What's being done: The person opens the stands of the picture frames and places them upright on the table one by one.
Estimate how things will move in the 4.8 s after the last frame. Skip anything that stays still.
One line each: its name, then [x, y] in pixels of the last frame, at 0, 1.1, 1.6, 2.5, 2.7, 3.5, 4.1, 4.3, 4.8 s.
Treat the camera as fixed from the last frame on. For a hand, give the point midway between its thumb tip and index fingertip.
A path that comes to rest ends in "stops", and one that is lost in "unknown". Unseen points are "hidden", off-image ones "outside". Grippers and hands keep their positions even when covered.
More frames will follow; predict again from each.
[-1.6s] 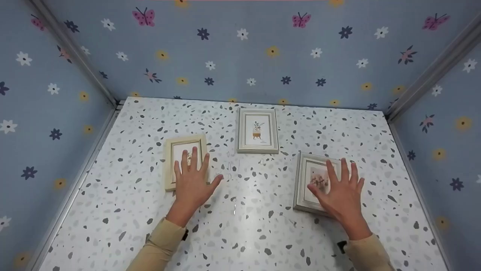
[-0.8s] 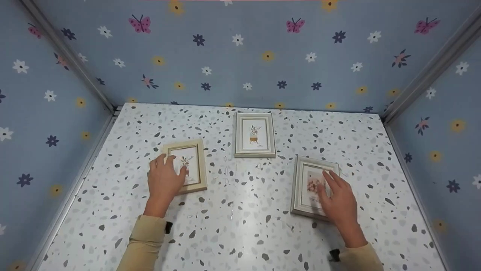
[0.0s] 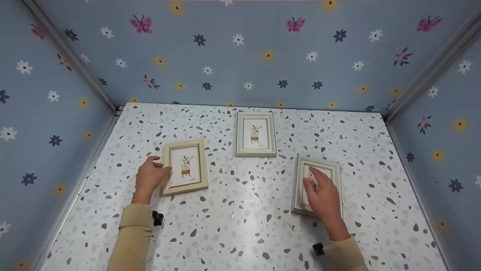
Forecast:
beige picture frame with plant print: [185, 166] [183, 168] [183, 167] [183, 164] [185, 164] [197, 160] [205, 160] [206, 160] [211, 169]
left hand: [159, 158] [160, 159] [161, 163] [160, 157] [160, 156] [172, 153] [182, 154] [183, 154] [191, 158]
right hand: [301, 169] [303, 173] [302, 174] [295, 173] [294, 173] [291, 174] [283, 175] [281, 174] [276, 176]

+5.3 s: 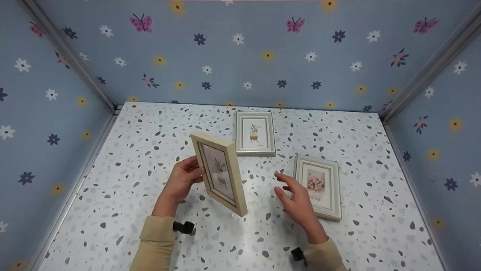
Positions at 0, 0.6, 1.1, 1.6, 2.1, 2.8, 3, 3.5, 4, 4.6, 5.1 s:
beige picture frame with plant print: [219, 173] [226, 177] [226, 179] [228, 181] [229, 185] [230, 185] [230, 185] [229, 185] [231, 186] stops
left hand: [202, 159] [213, 159] [217, 160] [220, 161] [221, 164] [222, 165] [222, 165] [219, 165] [217, 167] stops
right hand: [269, 177] [261, 178] [249, 180] [237, 181] [231, 188] [229, 188] [230, 187] [236, 186] [242, 186] [239, 182] [237, 182]

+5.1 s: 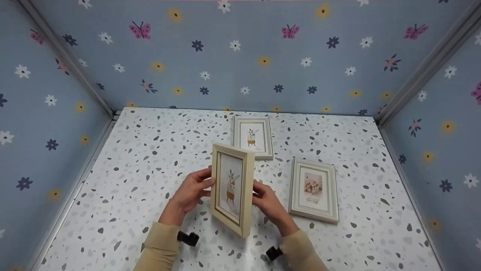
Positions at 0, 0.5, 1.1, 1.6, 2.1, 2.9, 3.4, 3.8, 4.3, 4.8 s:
beige picture frame with plant print: [232, 188] [232, 187] [229, 184] [228, 181] [230, 177] [222, 170] [210, 167] [204, 165] [198, 163] [194, 163]
left hand: [214, 170] [213, 170] [207, 170] [204, 170] [203, 169] [194, 164] [182, 161] [176, 159] [171, 158] [168, 159]
right hand: [235, 185] [240, 182] [251, 174] [253, 175] [251, 171] [241, 163] [229, 158] [223, 155] [217, 154] [213, 155]

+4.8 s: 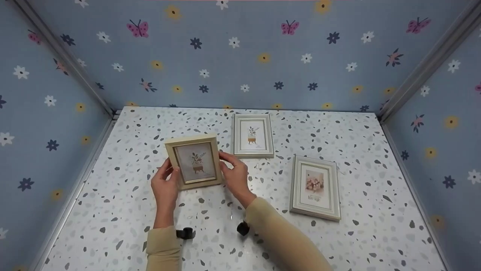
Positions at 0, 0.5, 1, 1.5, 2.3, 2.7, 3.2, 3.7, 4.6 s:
left hand: [169, 159] [167, 160] [166, 164] [173, 169] [204, 170] [229, 174] [253, 175] [270, 174] [286, 175]
right hand: [214, 153] [213, 155] [220, 155] [232, 157] [259, 162] [281, 165] [308, 168] [331, 174] [335, 179]

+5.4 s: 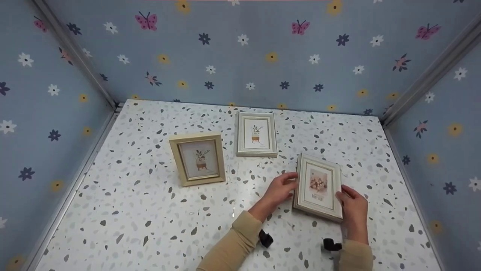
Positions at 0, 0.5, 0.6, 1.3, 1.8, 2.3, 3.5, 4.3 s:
silver picture frame with pink flower print: [319, 187] [319, 184] [320, 183] [325, 178] [328, 175] [331, 176] [332, 181] [330, 194]
left hand: [293, 175] [293, 173] [294, 173] [294, 170] [295, 170] [294, 170] [293, 182] [284, 172]
right hand: [334, 184] [334, 183] [335, 182] [340, 175] [345, 173] [347, 173] [343, 173] [334, 177]

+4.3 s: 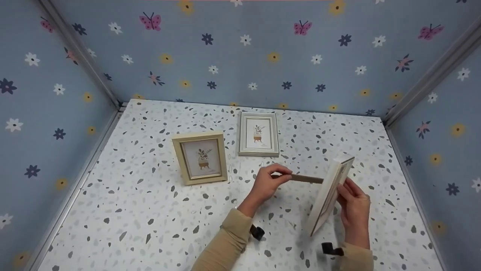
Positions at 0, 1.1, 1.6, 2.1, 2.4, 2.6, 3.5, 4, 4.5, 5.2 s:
silver picture frame with pink flower print: [331, 193] [327, 191] [325, 183] [325, 180] [328, 179] [330, 178] [336, 164] stops
left hand: [286, 171] [280, 166] [283, 167] [292, 172] [296, 173] [299, 173] [311, 163] [313, 163] [312, 163] [296, 158]
right hand: [335, 177] [336, 177] [339, 176] [343, 176] [345, 176] [348, 177] [354, 165] stops

